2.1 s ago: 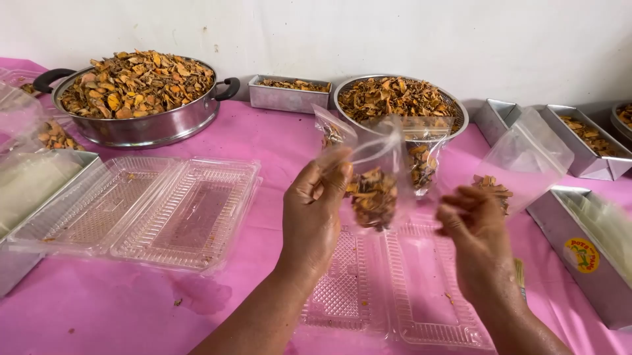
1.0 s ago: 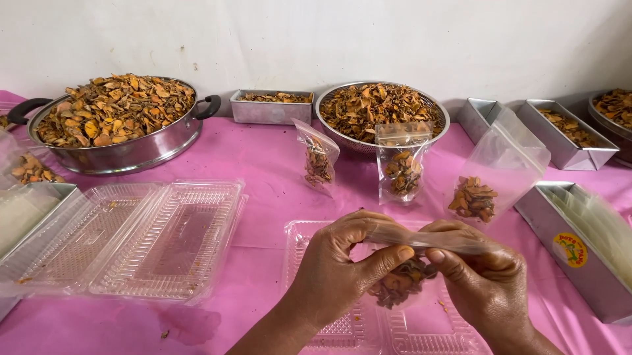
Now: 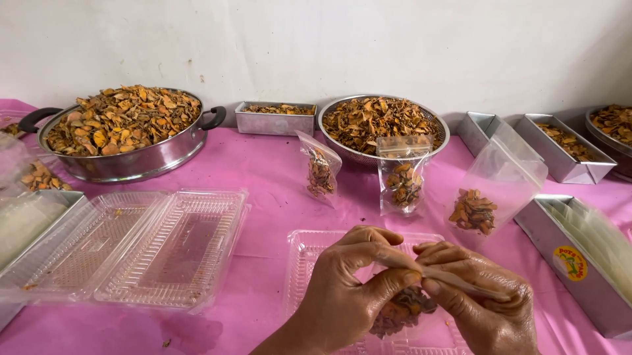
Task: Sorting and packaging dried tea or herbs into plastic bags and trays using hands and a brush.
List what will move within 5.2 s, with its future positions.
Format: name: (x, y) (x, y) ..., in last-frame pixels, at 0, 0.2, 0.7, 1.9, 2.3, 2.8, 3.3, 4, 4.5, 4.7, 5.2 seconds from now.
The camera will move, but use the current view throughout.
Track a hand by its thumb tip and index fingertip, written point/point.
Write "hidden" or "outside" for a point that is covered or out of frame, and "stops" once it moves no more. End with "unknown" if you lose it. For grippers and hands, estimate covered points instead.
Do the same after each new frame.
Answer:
small zip bag of dried herbs: (407, 299) (411, 289) (409, 272) (415, 254) (379, 225) (353, 207) (381, 209) (379, 220) (379, 213) (374, 214) (371, 213)
left hand: (415, 271)/(418, 266) (400, 258)/(415, 247) (393, 247)/(407, 236) (399, 268)/(405, 237) (338, 207)/(373, 191) (357, 215)/(395, 212) (404, 281)/(384, 186) (429, 292)/(350, 199) (425, 285)/(347, 206) (420, 277)/(368, 205) (418, 278)/(376, 204)
right hand: (425, 280)/(423, 284) (436, 265)/(421, 248) (441, 255)/(419, 246) (480, 234)/(451, 224) (423, 249)/(411, 244) (389, 279)/(387, 234) (416, 261)/(419, 230) (398, 265)/(394, 241) (398, 266)/(399, 223) (394, 284)/(395, 226) (396, 272)/(401, 228)

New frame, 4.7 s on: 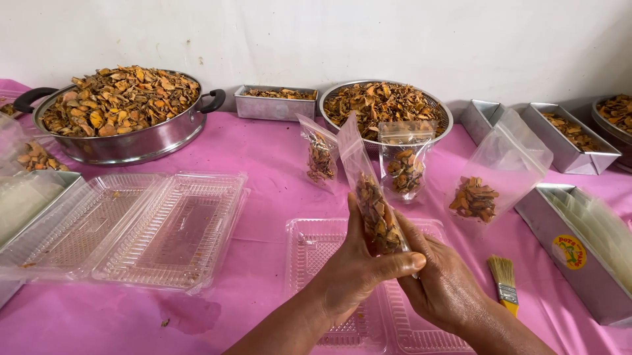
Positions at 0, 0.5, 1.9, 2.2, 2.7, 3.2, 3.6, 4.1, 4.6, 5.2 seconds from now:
small zip bag of dried herbs: (373, 197) (372, 198) (471, 164) (455, 173) (453, 174) (462, 173) (467, 171) stops
small zip bag of dried herbs: (405, 163) (405, 163) (405, 163) (405, 163) (405, 163) (405, 163) (348, 193) (368, 185) (416, 172) (423, 175)
empty clear clamshell tray: (380, 301) (380, 301) (380, 301) (374, 286) (372, 283) (366, 294) (356, 289) (352, 290) (369, 295) (368, 297)
left hand: (418, 259)/(368, 189) (415, 261)/(376, 189) (372, 251)/(382, 224) (382, 293)/(388, 276) (377, 328)/(368, 319) (378, 334)/(397, 316) (397, 322)/(391, 332) (377, 350)/(400, 328) outside/(406, 324) outside/(407, 327)
right hand: (392, 267)/(394, 210) (394, 257)/(400, 213) (482, 190)/(483, 177) (470, 195)/(468, 197) (452, 209)/(448, 208) (478, 207)/(489, 219) (389, 221)/(372, 193) (409, 194)/(389, 176) (429, 199)/(421, 197) (432, 199)/(447, 194)

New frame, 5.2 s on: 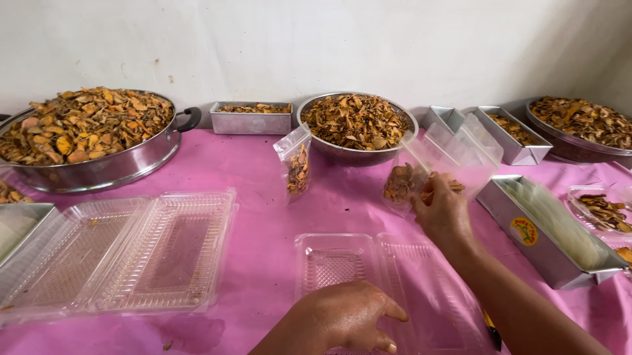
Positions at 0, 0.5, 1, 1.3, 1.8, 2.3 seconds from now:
small zip bag of dried herbs: (295, 165) (295, 165) (304, 163) (367, 159) (386, 168) (379, 172)
empty clear clamshell tray: (383, 289) (371, 277) (362, 268) (377, 284) (384, 292) (386, 296)
left hand: (391, 350)/(406, 316) (392, 354)/(403, 339) (395, 328)/(392, 338) (391, 340)/(397, 329) (393, 341)/(399, 334) (401, 350)/(403, 328)
right hand: (412, 198)/(425, 193) (315, 199)/(305, 174) (319, 191)/(320, 183) (372, 194)/(377, 188) (384, 218)/(379, 193) (462, 221)/(455, 221)

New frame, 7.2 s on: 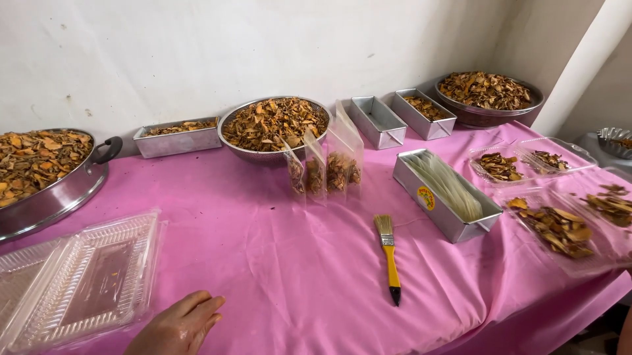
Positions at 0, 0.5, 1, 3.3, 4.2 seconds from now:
clear clamshell tray with dried slices: (583, 222) (519, 227) (482, 229) (290, 275) (293, 273)
left hand: (215, 321)/(225, 298) (215, 325)/(223, 305) (215, 330)/(223, 309) (199, 287)/(212, 249) (236, 244)/(238, 241)

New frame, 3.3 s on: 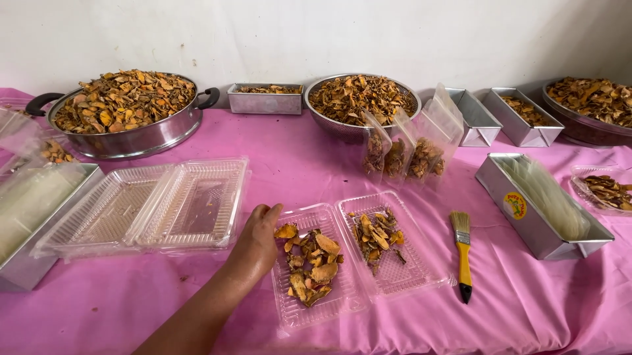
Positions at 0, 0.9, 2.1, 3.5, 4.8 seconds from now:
clear clamshell tray with dried slices: (348, 251) (349, 250) (340, 252) (390, 238) (392, 238)
left hand: (264, 240)/(280, 209) (302, 209)/(303, 207) (278, 262)/(285, 259) (349, 270)/(355, 279) (329, 226)/(338, 232)
right hand: (487, 348)/(464, 334) (417, 237)/(416, 230) (380, 299)/(347, 266) (418, 237)/(404, 229) (469, 225)/(442, 214)

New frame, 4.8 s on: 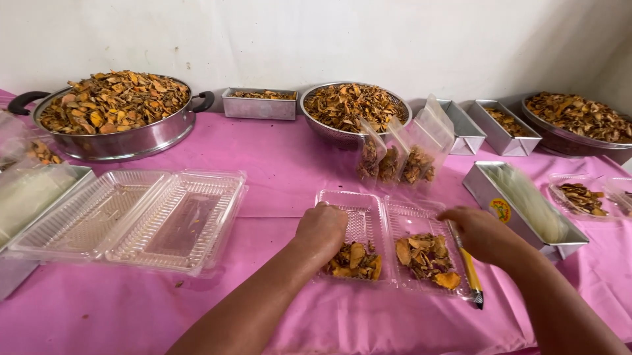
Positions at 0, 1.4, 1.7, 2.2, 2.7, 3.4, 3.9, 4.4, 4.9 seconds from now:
yellow-handled brush: (468, 262) (497, 275) (548, 218) hidden (442, 136) (370, 163) (357, 168) (334, 157) (371, 155)
dried orange slice: hidden (329, 223) (335, 222) (331, 221) (336, 201) (340, 216) stops
dried orange slice: hidden hidden hidden hidden hidden hidden (324, 207) (327, 196) (332, 218)
left hand: (324, 230)/(333, 236) (323, 210)/(335, 196) (334, 216)/(344, 201) (329, 220)/(333, 202) (334, 196)/(340, 190) (330, 236)/(336, 246) (318, 212)/(327, 189) (333, 202)/(333, 187) (337, 220)/(337, 216)
right hand: (458, 229)/(432, 219) (511, 310)/(483, 287) (529, 233)/(535, 219) (407, 208)/(407, 200) (403, 157)/(403, 151) (387, 187)/(387, 178) (396, 183)/(394, 177) (388, 182)/(390, 177) (392, 179)/(396, 176)

